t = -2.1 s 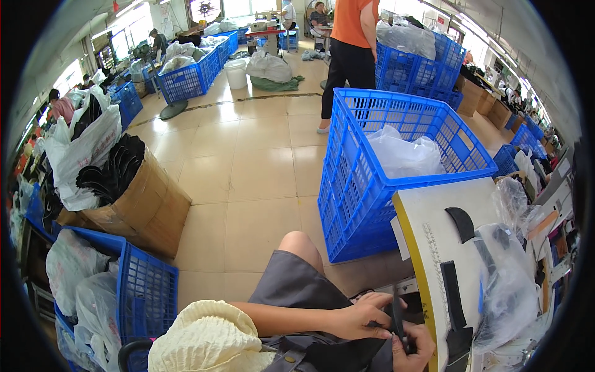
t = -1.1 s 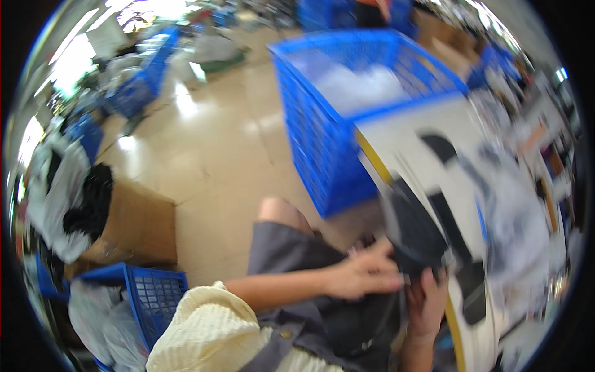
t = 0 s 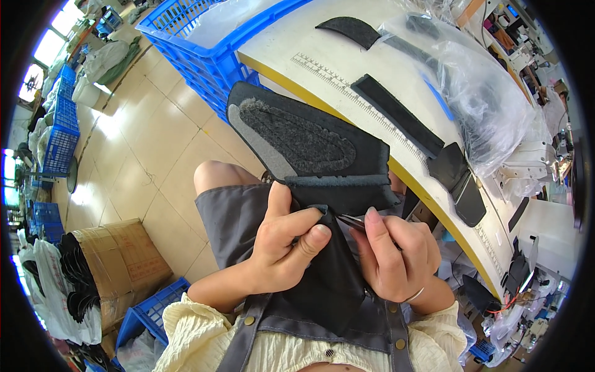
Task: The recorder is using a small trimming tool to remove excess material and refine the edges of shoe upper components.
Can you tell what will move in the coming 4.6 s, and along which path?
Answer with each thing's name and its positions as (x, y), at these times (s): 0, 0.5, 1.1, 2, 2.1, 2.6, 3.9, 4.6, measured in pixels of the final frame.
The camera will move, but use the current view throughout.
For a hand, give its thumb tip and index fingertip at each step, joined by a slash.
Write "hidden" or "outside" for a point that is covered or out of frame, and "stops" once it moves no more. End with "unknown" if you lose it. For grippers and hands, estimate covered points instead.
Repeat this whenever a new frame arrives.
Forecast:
black leather shoe upper with grey padding: (327, 192) (333, 196) (342, 206) (332, 202) (334, 200) (338, 202) (355, 215) (342, 197)
small metal thread snips: (353, 222) (355, 221) (406, 229) (381, 240) (361, 230) (353, 228) (422, 215) (359, 231)
left hand: (329, 230)/(324, 224) (343, 239)/(329, 233) (339, 245)/(329, 229) (342, 251)/(313, 240) (341, 255)/(311, 243) (347, 257)/(319, 242) (332, 246)/(320, 237) (343, 241)/(314, 230)
right hand: (365, 223)/(370, 214) (356, 227)/(361, 210) (370, 226)/(374, 192) (384, 230)/(399, 212) (371, 229)/(376, 219) (367, 230)/(367, 216) (382, 212)/(394, 207) (370, 231)/(374, 220)

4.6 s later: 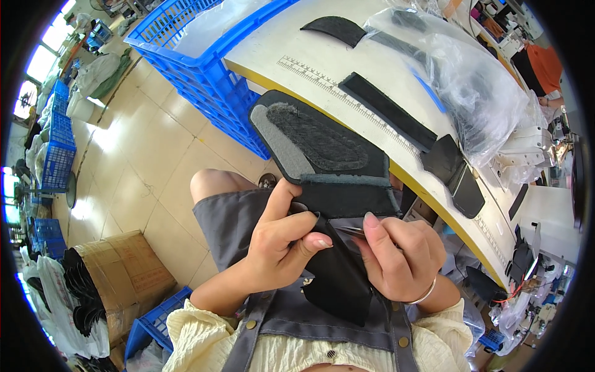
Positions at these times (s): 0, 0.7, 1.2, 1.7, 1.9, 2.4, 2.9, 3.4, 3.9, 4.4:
black leather shoe upper with grey padding: (335, 198) (336, 197) (336, 199) (327, 200) (342, 209) (313, 207) (357, 212) (341, 205) (341, 205) (334, 203)
small metal thread snips: (353, 231) (346, 222) (351, 231) (394, 217) (411, 211) (358, 264) (441, 202) (398, 218) (347, 232) hidden
left hand: (337, 242)/(309, 232) (340, 245)/(312, 235) (347, 254)/(321, 238) (327, 243)/(302, 237) (343, 252)/(323, 234) (320, 253)/(318, 210) (336, 248)/(315, 241) (341, 249)/(314, 234) (345, 266)/(311, 243) (347, 266)/(312, 245)
right hand: (365, 230)/(367, 219) (361, 226)/(360, 212) (348, 238)/(354, 216) (482, 177)/(482, 155) (381, 220)/(398, 162) (328, 261)/(324, 237) (398, 206)/(396, 202) (381, 226)/(406, 193) (363, 236)/(361, 222) (366, 233)/(372, 214)

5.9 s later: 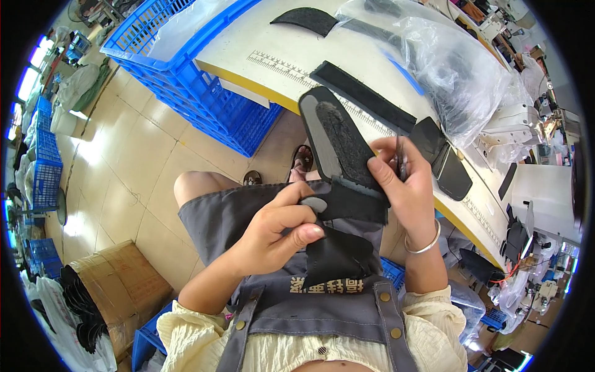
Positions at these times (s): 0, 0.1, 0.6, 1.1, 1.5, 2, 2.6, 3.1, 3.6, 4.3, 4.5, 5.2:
black leather shoe upper with grey padding: (346, 197) (336, 197) (326, 200) (325, 197) (343, 209) (291, 253) (341, 190) (336, 185) (325, 197) (329, 187) (327, 189) (335, 205)
small metal thread snips: (401, 160) (407, 172) (335, 231) (324, 230) (318, 272) (310, 320) (427, 176) (388, 160) (327, 228) (314, 215) (336, 211) (409, 192)
left hand: (327, 237)/(309, 234) (316, 232)/(299, 229) (326, 264)/(302, 242) (330, 260)/(304, 240) (322, 262)/(300, 242) (314, 228)/(312, 201) (296, 227)/(292, 219) (307, 225)/(297, 224) (316, 256)/(298, 229) (325, 245)/(299, 224) (322, 249)/(296, 230) (310, 233)/(311, 208)
right hand: (369, 163)/(373, 152) (389, 162)/(403, 140) (351, 231)/(344, 221) (344, 234)/(337, 219) (391, 171)/(401, 132) (315, 279)/(308, 276) (369, 180)/(376, 174) (358, 168)/(368, 148) (344, 231)/(339, 221) (331, 225)/(326, 211) (378, 220)/(375, 179) (370, 218)/(352, 192)

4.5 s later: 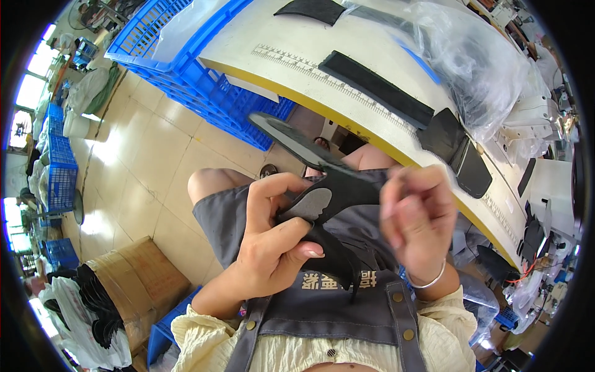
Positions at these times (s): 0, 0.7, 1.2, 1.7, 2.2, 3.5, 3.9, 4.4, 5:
black leather shoe upper with grey padding: (337, 189) (345, 206) (367, 191) (338, 192) (338, 197) (310, 247) (351, 209) (379, 200) (382, 185)
small metal thread snips: (346, 213) (424, 195) (441, 157) (335, 224) (331, 224) (361, 320) (424, 224) (454, 169) (441, 152)
left hand: (331, 254)/(305, 232) (321, 235)/(321, 208) (321, 242)/(313, 247) (315, 235)/(312, 222) (319, 241)/(314, 225) (308, 217)/(314, 204) (312, 216)/(307, 205) (315, 233)/(300, 228) (331, 218)/(320, 211)
right hand: (391, 224)/(387, 180) (381, 224)/(363, 193) (404, 161)/(398, 146) (348, 228)/(347, 210) (355, 228)/(346, 213) (345, 281)/(329, 266) (381, 222)/(389, 204) (418, 167)/(414, 168) (411, 152)/(406, 153)

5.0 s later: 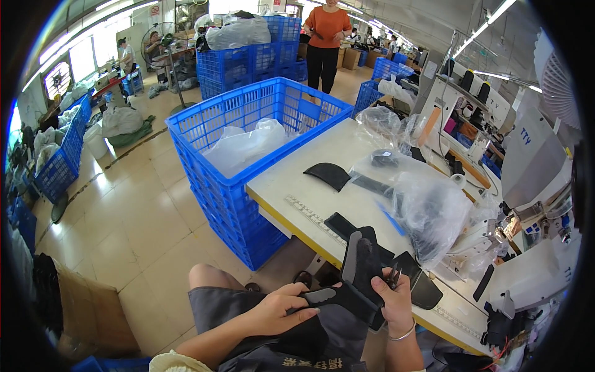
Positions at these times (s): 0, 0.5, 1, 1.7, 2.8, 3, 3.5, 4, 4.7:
black leather shoe upper with grey padding: (351, 298) (348, 299) (347, 296) (349, 303) (348, 309) (348, 308) (347, 307) (346, 309) (339, 301)
small metal thread snips: (393, 277) (391, 280) (393, 280) (394, 287) (397, 294) (399, 291) (400, 292) (397, 293) (386, 283)
left hand: (316, 314)/(307, 312) (315, 315)/(306, 312) (316, 313)/(302, 310) (316, 313)/(304, 314) (318, 322)/(301, 320) (319, 319)/(300, 318) (319, 323)/(299, 321) (313, 324)/(309, 318) (311, 318)/(301, 316)
right hand: (373, 278)/(370, 279) (368, 283)/(367, 283) (373, 285)/(383, 273) (373, 292)/(386, 280) (372, 301)/(379, 291) (372, 300)/(375, 292) (373, 301)/(374, 293) (370, 301)/(370, 296) (369, 286)/(365, 282)

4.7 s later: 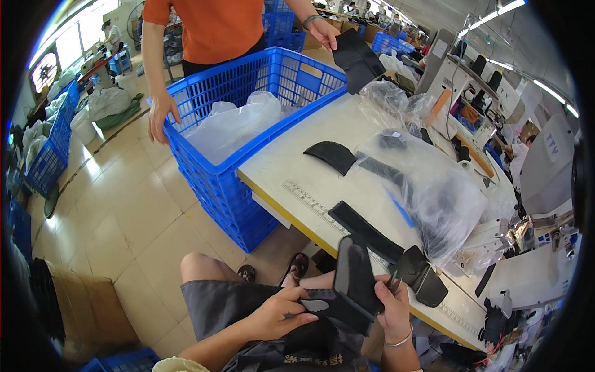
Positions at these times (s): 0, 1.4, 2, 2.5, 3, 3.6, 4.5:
black leather shoe upper with grey padding: (344, 302) (301, 207) (311, 187) (303, 188) (261, 202) (286, 228) (332, 273)
small metal thread snips: (394, 282) (389, 238) (380, 210) (382, 207) (366, 217) (346, 226) (360, 232)
left hand: (315, 321)/(304, 318) (285, 179)/(284, 182) (299, 162)/(293, 162) (261, 151)/(264, 145) (255, 189)/(262, 165) (292, 290)/(302, 284) (336, 272)/(350, 272)
right hand: (377, 286)/(372, 280) (366, 236)/(376, 252) (366, 205)/(360, 219) (369, 205)/(367, 196) (358, 210)/(348, 210) (341, 243)/(353, 202) (347, 243)/(361, 212)

